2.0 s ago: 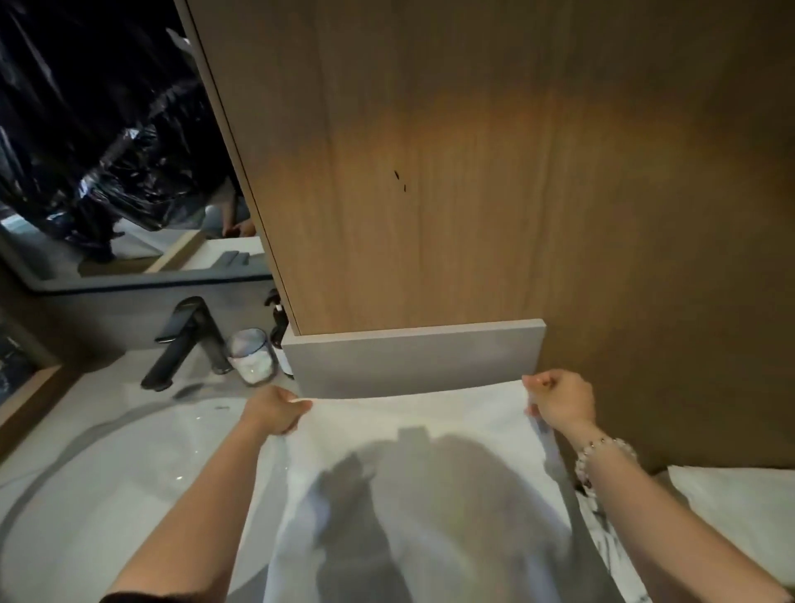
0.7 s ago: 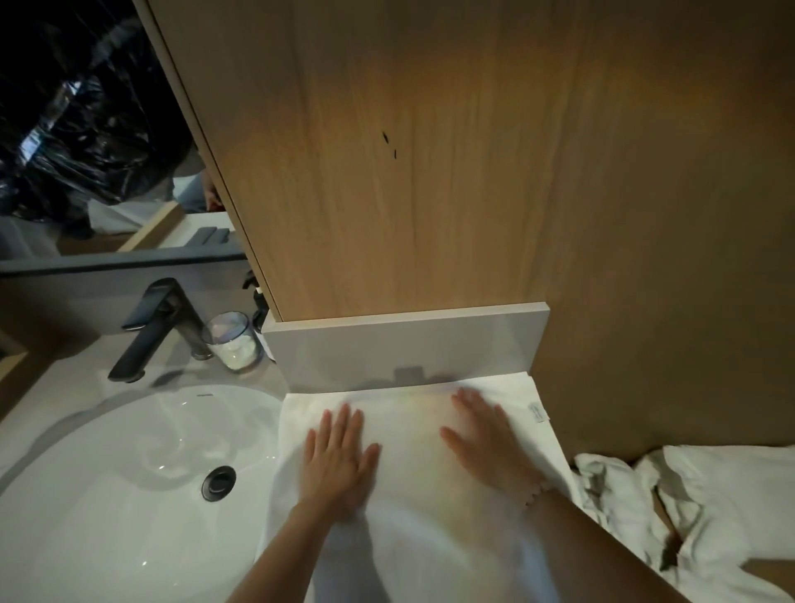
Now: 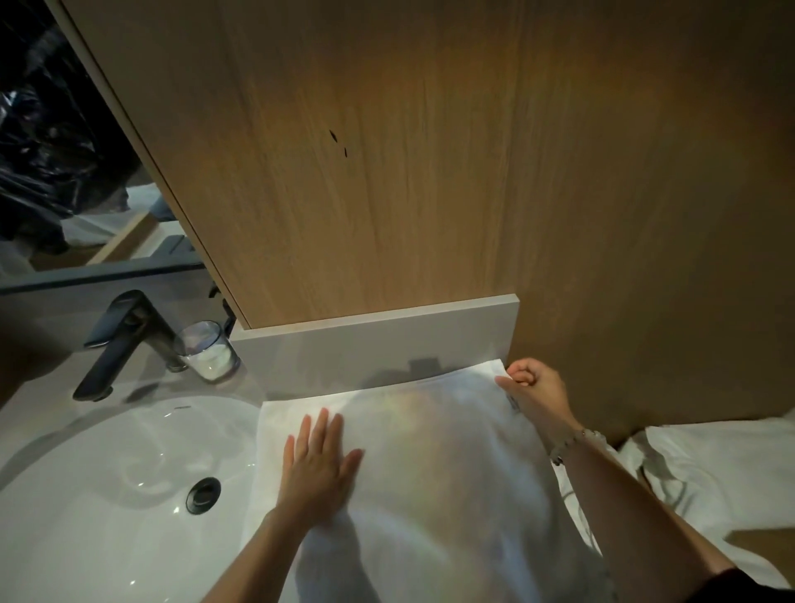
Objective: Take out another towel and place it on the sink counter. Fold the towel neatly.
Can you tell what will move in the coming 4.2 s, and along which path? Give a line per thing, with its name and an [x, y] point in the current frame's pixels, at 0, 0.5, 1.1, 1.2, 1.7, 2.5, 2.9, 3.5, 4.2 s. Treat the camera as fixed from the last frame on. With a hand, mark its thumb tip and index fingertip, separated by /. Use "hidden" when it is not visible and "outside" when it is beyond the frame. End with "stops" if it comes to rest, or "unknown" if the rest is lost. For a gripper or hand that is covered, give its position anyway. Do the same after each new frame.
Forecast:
white hand towel: [422, 535] [422, 533] [418, 530] [414, 530] [414, 530] [414, 530] [414, 530] [414, 530] [406, 526]
left hand: [357, 452]/[336, 408] [358, 450]/[336, 408] [353, 451]/[331, 409] [349, 448]/[318, 407] [355, 440]/[328, 408] [322, 485]/[300, 450] outside/[375, 529] outside outside/[314, 593]
right hand: [500, 382]/[509, 384] [495, 380]/[487, 384] [503, 371]/[504, 383] [508, 370]/[517, 371] [422, 447]/[443, 386] [473, 474]/[475, 419] [421, 601]/[421, 560] outside/[424, 586] outside/[494, 576]

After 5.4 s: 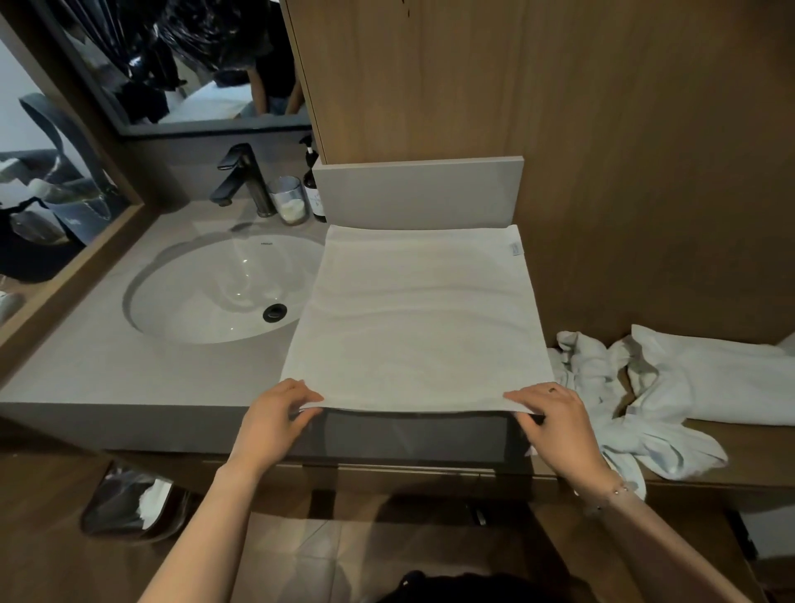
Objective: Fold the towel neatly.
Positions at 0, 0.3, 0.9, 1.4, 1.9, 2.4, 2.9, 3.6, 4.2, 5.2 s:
white hand towel: [420, 311] [422, 307] [422, 313] [421, 306] [420, 298] [419, 290] [421, 290] [421, 287] [421, 296] [421, 296]
left hand: [319, 407]/[322, 400] [307, 388]/[301, 391] [322, 407]/[328, 391] [319, 389]/[316, 388] [314, 323]/[314, 330] [323, 296]/[324, 300] [322, 293]/[322, 297] [325, 288]/[318, 292] [420, 321]/[411, 287] [383, 330]/[363, 304]
right hand: [514, 413]/[504, 396] [524, 396]/[537, 391] [531, 402]/[527, 398] [539, 386]/[531, 384] [532, 317]/[526, 322] [518, 289]/[518, 294] [515, 283]/[514, 287] [517, 284]/[516, 282] [412, 339]/[419, 319] [467, 326]/[485, 295]

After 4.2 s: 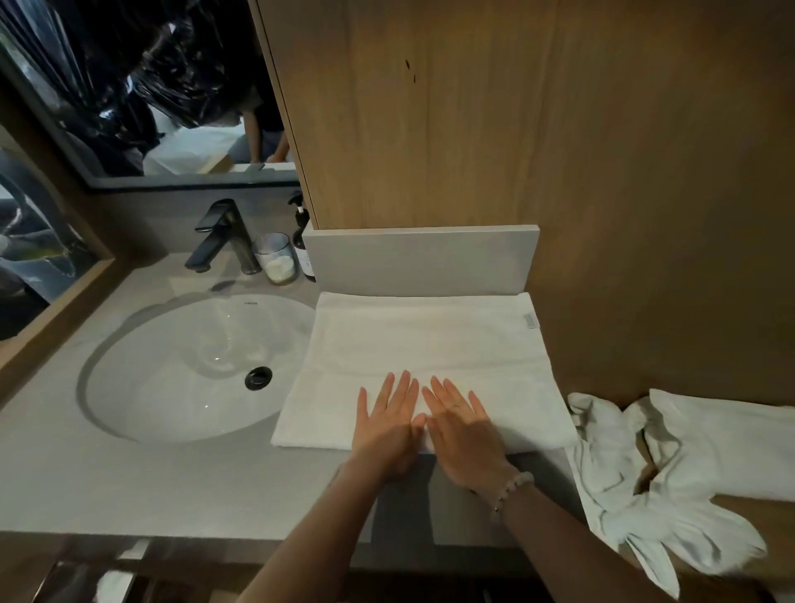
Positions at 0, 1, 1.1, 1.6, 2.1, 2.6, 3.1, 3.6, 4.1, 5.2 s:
white hand towel: [425, 366] [425, 366] [425, 366] [425, 366] [426, 391] [426, 391] [424, 388] [422, 398] [419, 415] [423, 382]
left hand: [426, 416]/[415, 372] [383, 429]/[359, 392] [378, 427]/[355, 395] [322, 356]/[325, 372] [321, 321]/[306, 315] [333, 313]/[336, 318] [311, 297]/[321, 306] [294, 346]/[296, 353] [274, 418]/[262, 406] [313, 398]/[293, 376]
right hand: [417, 436]/[423, 407] [483, 427]/[500, 382] [487, 422]/[501, 384] [525, 362]/[522, 372] [520, 326]/[531, 314] [512, 318]/[511, 322] [527, 298]/[518, 311] [543, 340]/[541, 351] [555, 409]/[581, 408] [521, 385]/[524, 357]

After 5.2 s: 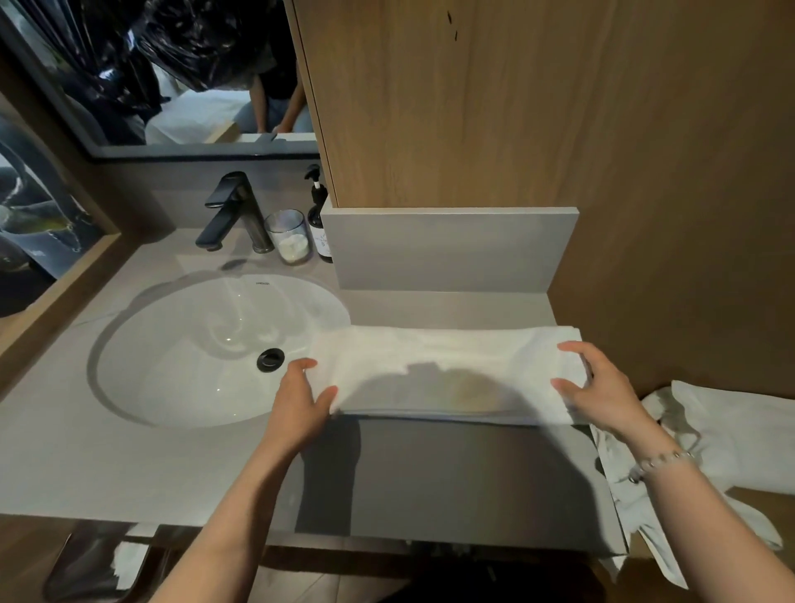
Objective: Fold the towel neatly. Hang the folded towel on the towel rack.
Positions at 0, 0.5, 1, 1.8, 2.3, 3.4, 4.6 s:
white hand towel: [447, 373] [443, 349] [444, 348] [444, 348] [437, 348] [446, 232] hidden
left hand: [332, 387]/[311, 363] [319, 363]/[313, 350] [419, 327]/[407, 296] [387, 338]/[353, 308] [337, 339]/[305, 339] [359, 116]/[296, 72] unknown
right hand: [553, 379]/[555, 349] [545, 364]/[549, 331] [436, 326]/[435, 305] [497, 331]/[526, 302] [431, 317]/[436, 292] [449, 174]/[444, 172] unknown

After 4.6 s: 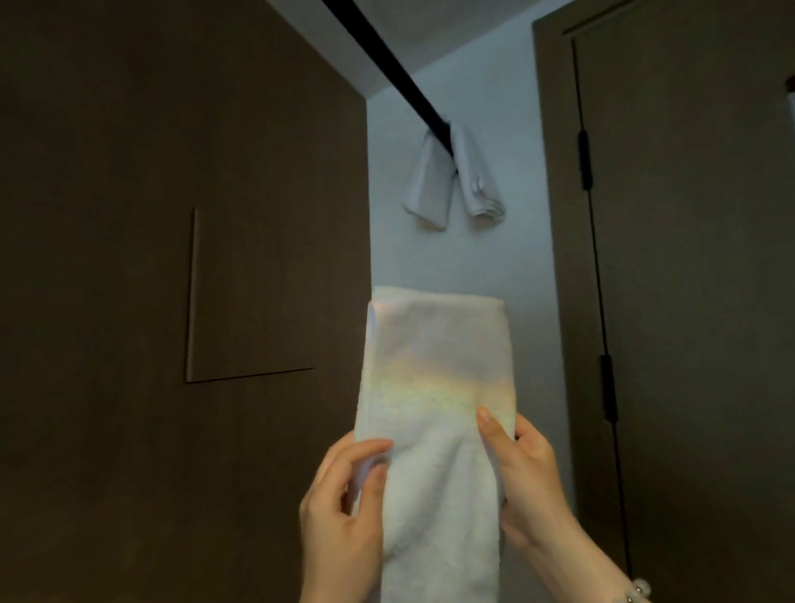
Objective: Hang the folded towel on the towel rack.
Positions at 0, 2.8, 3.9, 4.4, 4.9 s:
white hand towel: [437, 454] [402, 155] [414, 168] [396, 113] [403, 127]
left hand: [392, 458]/[396, 438] [426, 105]/[421, 70] [423, 115]/[404, 90] [429, 70]/[414, 33] [427, 99]/[416, 46]

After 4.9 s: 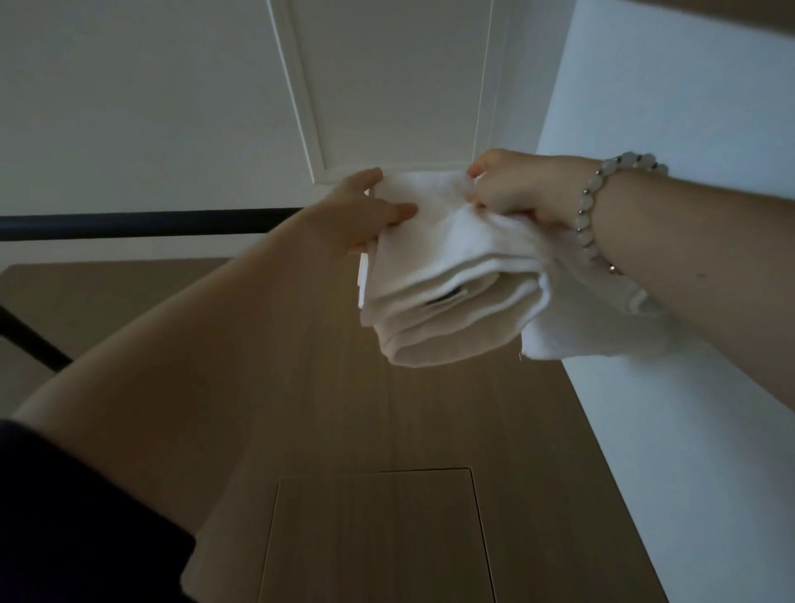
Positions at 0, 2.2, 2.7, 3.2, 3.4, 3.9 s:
white hand towel: [447, 255] [470, 267] [451, 259] [425, 248] [420, 256] [426, 261]
right hand: [471, 206]/[465, 201] [453, 197]/[453, 183] unknown

